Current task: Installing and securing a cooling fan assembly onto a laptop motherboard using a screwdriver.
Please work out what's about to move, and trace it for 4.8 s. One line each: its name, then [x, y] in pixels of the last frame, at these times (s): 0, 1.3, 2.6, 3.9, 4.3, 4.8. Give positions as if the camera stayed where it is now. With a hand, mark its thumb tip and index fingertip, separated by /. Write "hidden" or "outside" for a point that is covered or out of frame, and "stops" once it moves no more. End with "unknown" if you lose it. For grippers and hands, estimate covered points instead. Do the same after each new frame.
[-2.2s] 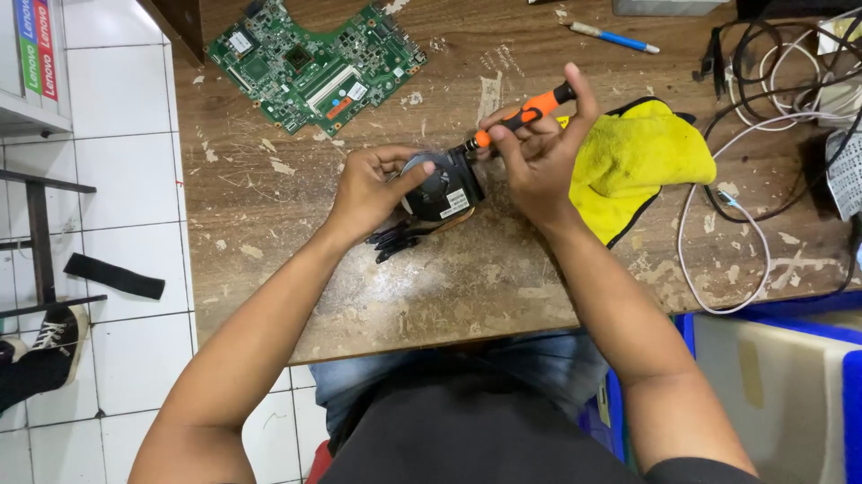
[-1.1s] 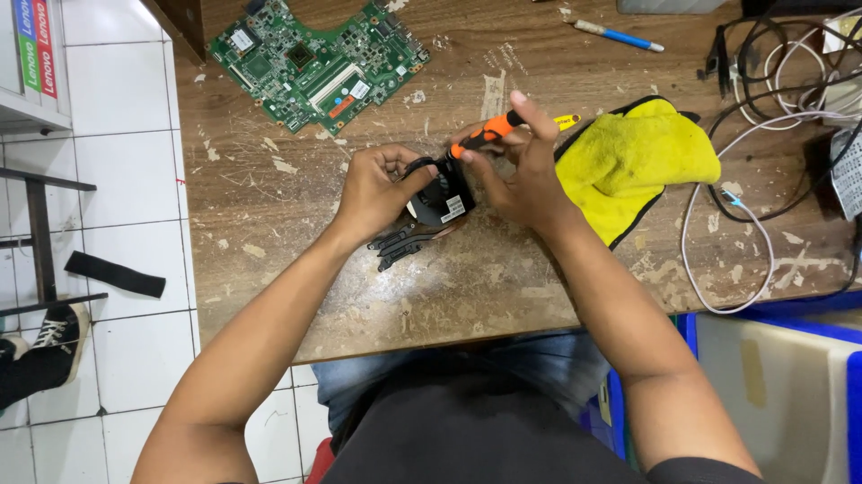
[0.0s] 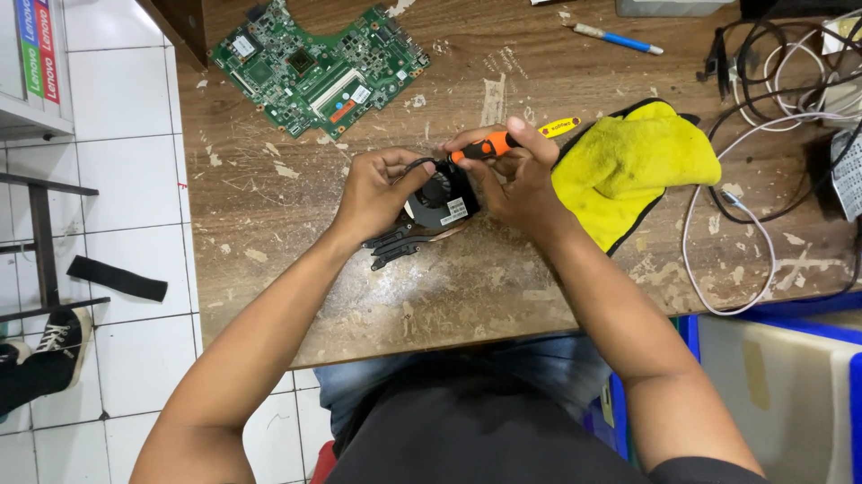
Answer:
black cooling fan with heatsink: [435, 195] [436, 196] [458, 170] [445, 195] stops
orange and black screwdriver: [486, 147] [486, 146] [535, 120] [514, 141] [507, 143] [480, 150]
left hand: [431, 163]/[434, 158] [433, 166]/[437, 158] [391, 158]/[445, 121] [445, 172]/[446, 148] [446, 171]/[450, 148] [439, 165]/[443, 150]
right hand: [464, 163]/[514, 111] [468, 167]/[506, 119] [492, 134]/[575, 86] [481, 158]/[566, 115] [477, 157]/[551, 116] [461, 164]/[505, 129]

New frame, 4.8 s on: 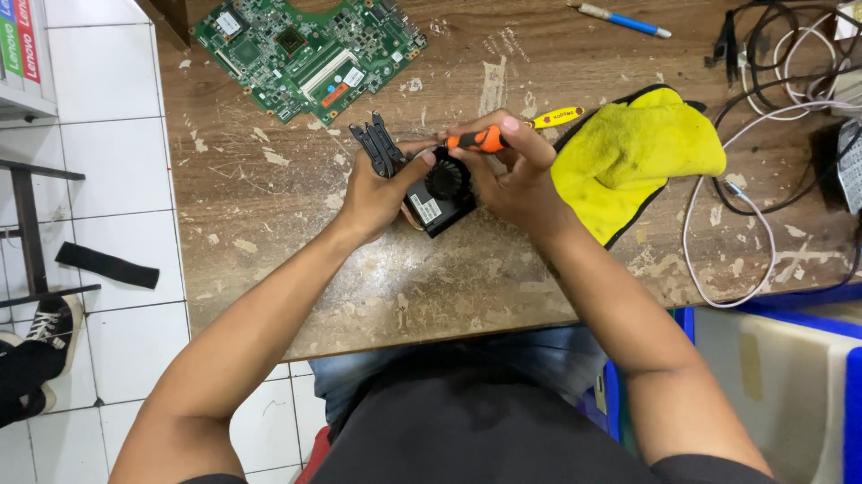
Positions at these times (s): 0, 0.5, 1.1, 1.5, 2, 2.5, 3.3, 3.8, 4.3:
black cooling fan with heatsink: [439, 188] [446, 179] [438, 186] [436, 187] [435, 187] [421, 173] [447, 119] [467, 137] [467, 141]
orange and black screwdriver: [480, 138] [513, 127] [482, 143] [469, 151] [473, 148] [495, 128] [527, 92] stops
left hand: [437, 153]/[440, 137] [420, 148]/[438, 140] [423, 143]/[441, 133] [426, 145]/[447, 137] [422, 137]/[437, 138] [379, 136]/[404, 131] [411, 140]/[407, 99] [431, 161]/[432, 106] [370, 148]/[373, 56]
right hand: [460, 153]/[506, 116] [477, 136]/[559, 103] [455, 162]/[516, 109] [444, 167]/[498, 117] [440, 168]/[511, 118] [480, 154]/[483, 80] [455, 182]/[479, 73] [462, 198]/[473, 87] [456, 192]/[472, 84]

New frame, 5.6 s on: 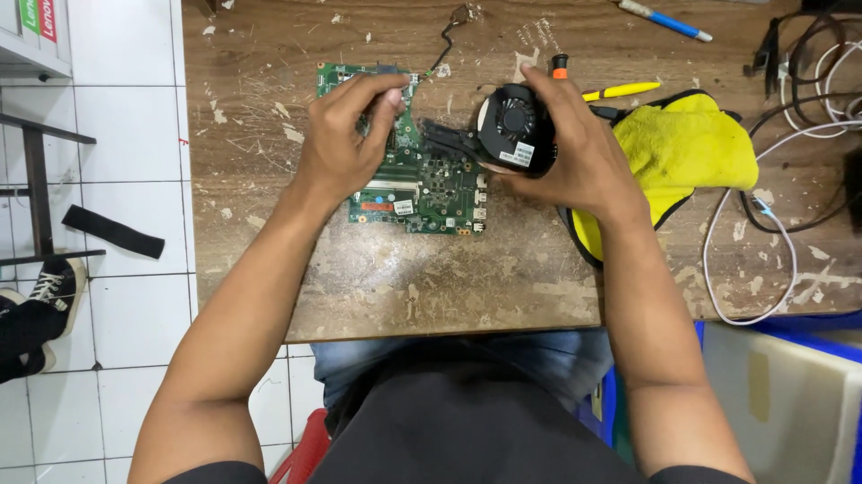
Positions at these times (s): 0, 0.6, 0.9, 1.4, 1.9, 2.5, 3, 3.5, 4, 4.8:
black cooling fan with heatsink: [512, 129] [503, 136] [496, 143] [471, 156] [462, 158] [462, 158] [461, 154] [457, 154] [458, 153] [449, 133]
green laptop motherboard: [400, 159] [401, 165] [406, 196] [415, 205] [415, 209] stops
left hand: [396, 98]/[405, 82] [413, 138]/[384, 67] [409, 128]/[403, 95] [406, 123]/[399, 110] [409, 141]/[427, 122] [422, 149]/[425, 122] [422, 149]/[422, 124] [421, 149]/[424, 123] [422, 138]/[420, 126] [417, 96]/[423, 93]
right hand: [502, 179]/[521, 69] [494, 188]/[515, 80] [494, 200]/[502, 88] [474, 211]/[468, 112] [466, 211]/[456, 114] [473, 210]/[455, 115] [468, 206]/[454, 110] [466, 204]/[452, 115] [467, 203]/[456, 111] [466, 166]/[461, 104]

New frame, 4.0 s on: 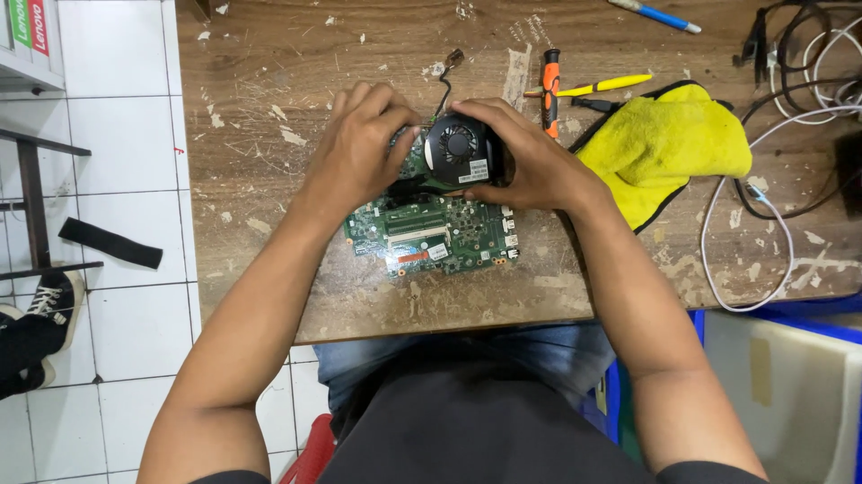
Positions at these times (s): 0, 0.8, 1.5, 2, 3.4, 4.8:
black cooling fan with heatsink: [455, 149] [446, 129] [442, 116] [441, 120] [444, 121] [444, 112]
small yellow brush: [597, 86] [597, 86] [633, 53] [556, 59] [427, 193] [444, 167]
left hand: [419, 136]/[417, 123] [413, 94]/[419, 91] [414, 94]/[417, 68] [417, 189]/[431, 91] [384, 185]/[401, 143] [383, 174]/[398, 135]
right hand: [466, 199]/[453, 107] [464, 162]/[457, 100] [568, 77]/[569, 77] [578, 74]/[565, 50] [445, 191]/[440, 187] [462, 173]/[459, 166]

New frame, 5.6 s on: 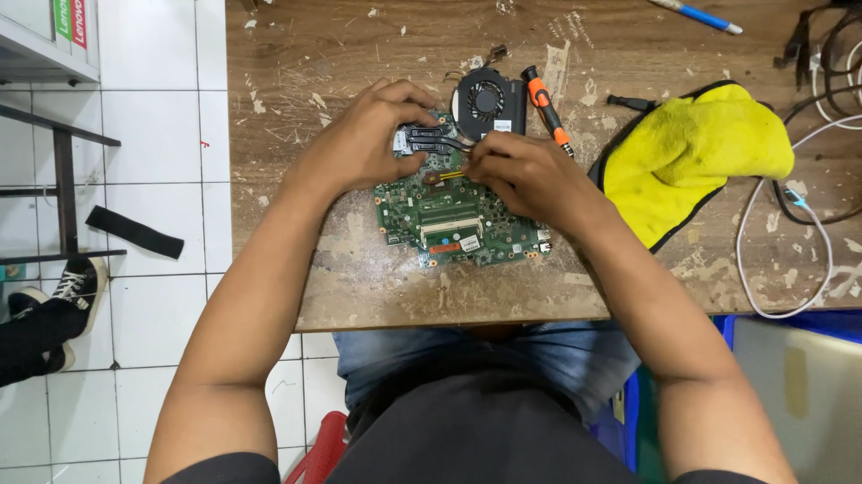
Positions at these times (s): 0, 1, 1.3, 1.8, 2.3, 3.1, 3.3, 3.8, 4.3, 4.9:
small yellow brush: [454, 175] [472, 180] [465, 170] [473, 176] [467, 178] [453, 179] [453, 173] [445, 175] [459, 174] [463, 169]
right hand: [473, 175]/[474, 177] [495, 176]/[490, 182] [486, 171]/[485, 174] [492, 178]/[488, 179] [490, 179]/[482, 181] [478, 176]/[471, 182] [476, 170]/[473, 175] [470, 175]/[466, 178] [480, 173]/[476, 176] [484, 167]/[480, 169]

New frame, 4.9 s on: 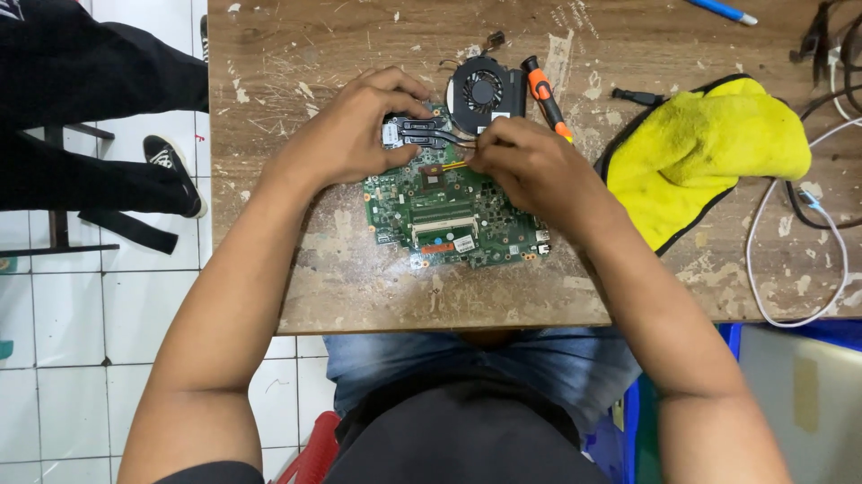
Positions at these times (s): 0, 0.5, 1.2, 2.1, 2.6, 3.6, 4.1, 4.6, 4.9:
right hand: [479, 163]/[475, 166] [475, 165]/[473, 168] [481, 162]/[477, 169] [489, 178]/[487, 179] [487, 169]/[485, 170] [485, 172]/[480, 178] [475, 180]/[466, 180] [470, 164]/[468, 168] [468, 163]/[467, 166]

